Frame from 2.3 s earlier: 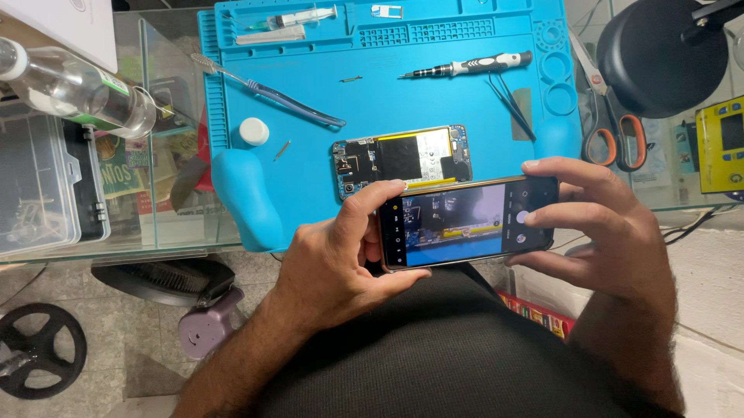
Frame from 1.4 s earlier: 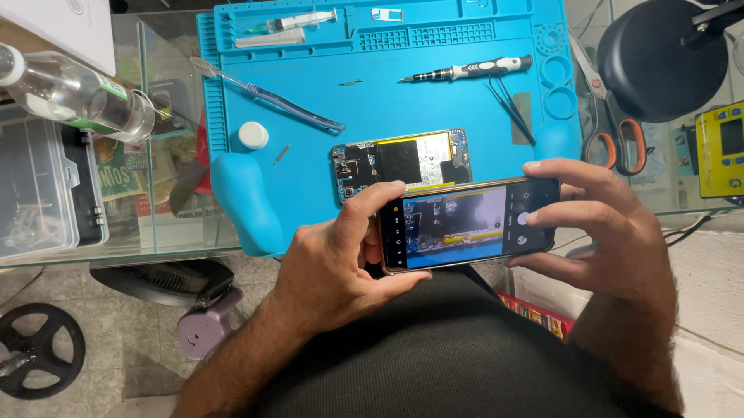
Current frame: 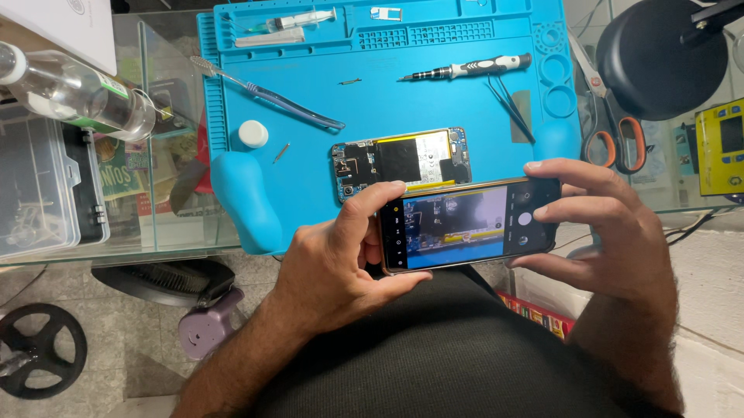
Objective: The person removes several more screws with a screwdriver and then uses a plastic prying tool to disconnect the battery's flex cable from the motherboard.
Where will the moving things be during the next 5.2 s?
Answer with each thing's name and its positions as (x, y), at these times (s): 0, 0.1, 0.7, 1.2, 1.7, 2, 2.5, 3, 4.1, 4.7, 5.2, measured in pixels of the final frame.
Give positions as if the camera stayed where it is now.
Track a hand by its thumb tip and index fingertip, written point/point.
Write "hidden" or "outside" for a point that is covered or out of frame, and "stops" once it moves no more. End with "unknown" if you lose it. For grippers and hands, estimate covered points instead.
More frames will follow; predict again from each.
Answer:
smartphone in a gold-edged case: (468, 224) (468, 224) (466, 225) (419, 214) (404, 170) (383, 134) (363, 114) (340, 139) (258, 203) stops
left hand: (423, 285)/(395, 197) (422, 286)/(396, 196) (420, 288)/(394, 197) (366, 266)/(374, 154) (355, 223)/(363, 78) (341, 164)/(339, 40) (325, 129)/(309, 23) (310, 164)/(274, 62) (204, 193)/(271, 142) (207, 190)/(283, 147) (206, 190)/(279, 144)
right hand: (519, 276)/(546, 217) (522, 277)/(546, 217) (521, 277)/(543, 217) (501, 243)/(465, 185) (471, 217)/(456, 164) (454, 167)/(421, 149) (406, 207)/(401, 133) (403, 155)/(373, 169) (333, 215)/(303, 202) (308, 200)/(293, 180) (318, 198)/(297, 191)

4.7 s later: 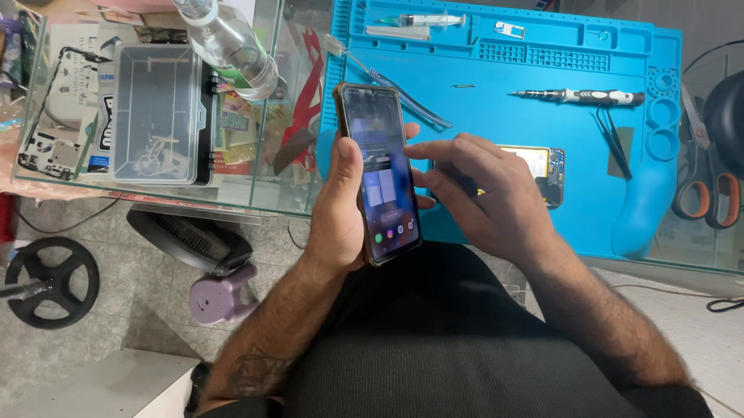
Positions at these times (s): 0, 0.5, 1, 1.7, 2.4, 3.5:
right hand: (425, 180)/(413, 159) (434, 181)/(414, 170) (443, 200)/(419, 179) (431, 162)/(401, 128) (440, 150)/(410, 139) (446, 136)/(416, 131)

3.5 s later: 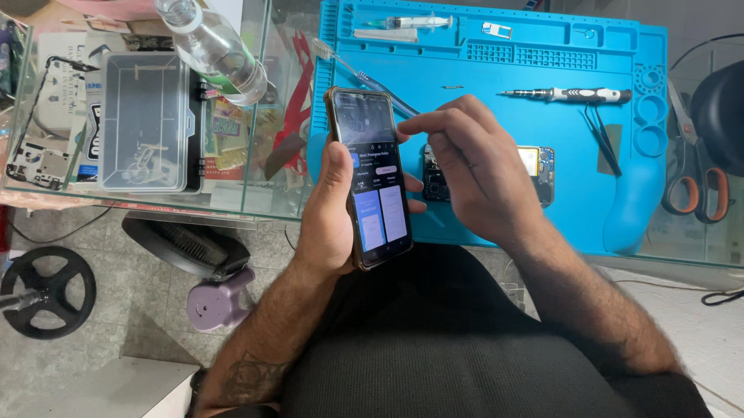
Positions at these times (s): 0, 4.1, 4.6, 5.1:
left hand: (336, 154)/(392, 137) (38, 135)/(40, 121) unknown
right hand: (436, 139)/(406, 134) (620, 172)/(616, 165) (622, 172)/(617, 165) (620, 176)/(617, 171)

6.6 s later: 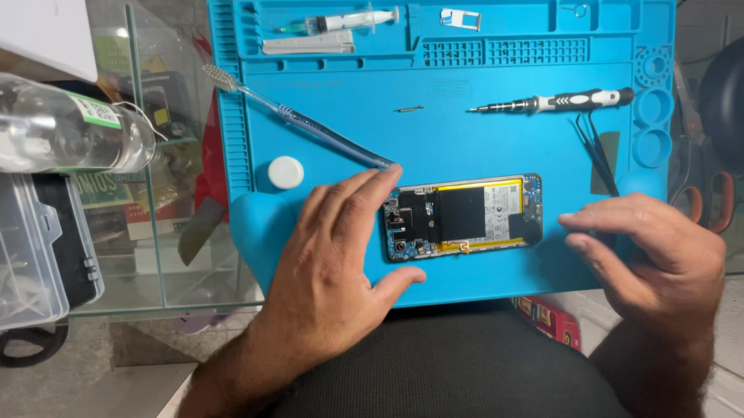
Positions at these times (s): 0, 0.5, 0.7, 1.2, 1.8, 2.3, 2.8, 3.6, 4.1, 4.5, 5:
left hand: (426, 283)/(400, 181) (387, 288)/(358, 299) (363, 286)/(341, 303) (387, 294)/(371, 303) (387, 297)/(367, 304) (390, 299)/(372, 305) (390, 304)/(375, 307) (382, 319)/(377, 315) (389, 319)/(379, 315) stops
right hand: (569, 236)/(573, 224) (643, 220)/(623, 222) (648, 231)/(629, 235) (637, 233)/(604, 214) (639, 226)/(609, 208) (639, 222)/(608, 207) (591, 200)/(589, 197) (577, 219)/(520, 215) (550, 240)/(528, 216) (547, 238)/(529, 216) (553, 239)/(534, 223)

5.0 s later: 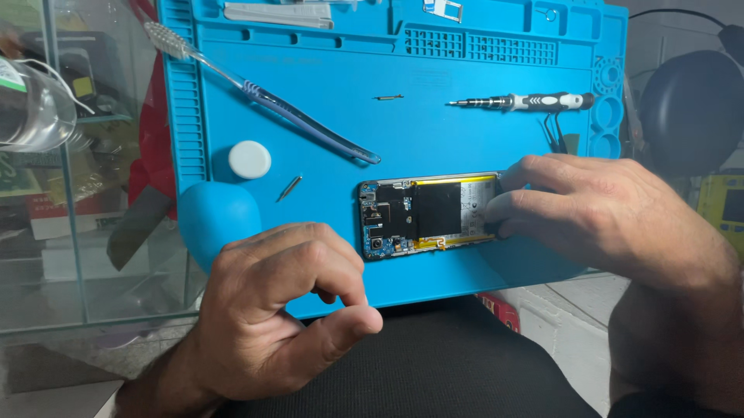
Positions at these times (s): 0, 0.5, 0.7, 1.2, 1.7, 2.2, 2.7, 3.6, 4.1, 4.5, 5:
small black film flap of the opened phone: (492, 225) hidden hidden hidden (510, 220) (507, 220) stops
right hand: (518, 234)/(502, 218) (538, 228)/(488, 230) (532, 235)/(502, 229) (518, 230)/(492, 236) (524, 229)/(511, 232) (513, 230)/(518, 237) (513, 228)/(518, 235) (508, 232)/(519, 238) (512, 227)/(521, 238) (515, 229)/(522, 239) (511, 224)/(523, 235)

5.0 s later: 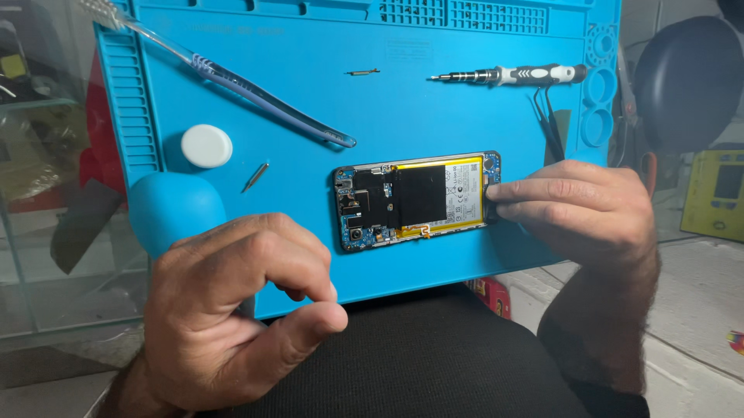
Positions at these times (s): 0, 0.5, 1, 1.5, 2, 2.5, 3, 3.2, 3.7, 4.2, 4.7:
left hand: (342, 318)/(325, 305) (400, 229)/(411, 192) (439, 169)/(435, 171) (431, 174)/(436, 164) (428, 172)/(428, 168) (437, 174)/(436, 161) (438, 47)/(447, 46) (409, 16)/(408, 21) (393, 54)/(401, 31) (393, 62)/(398, 53) (398, 75)/(403, 68)
right hand: (498, 209)/(510, 220) (520, 200)/(513, 199) (485, 256)/(496, 162) (484, 242)/(493, 164) (485, 243)/(494, 164) (482, 241)/(493, 166) (483, 241)/(495, 156) (485, 243)/(493, 155) stops

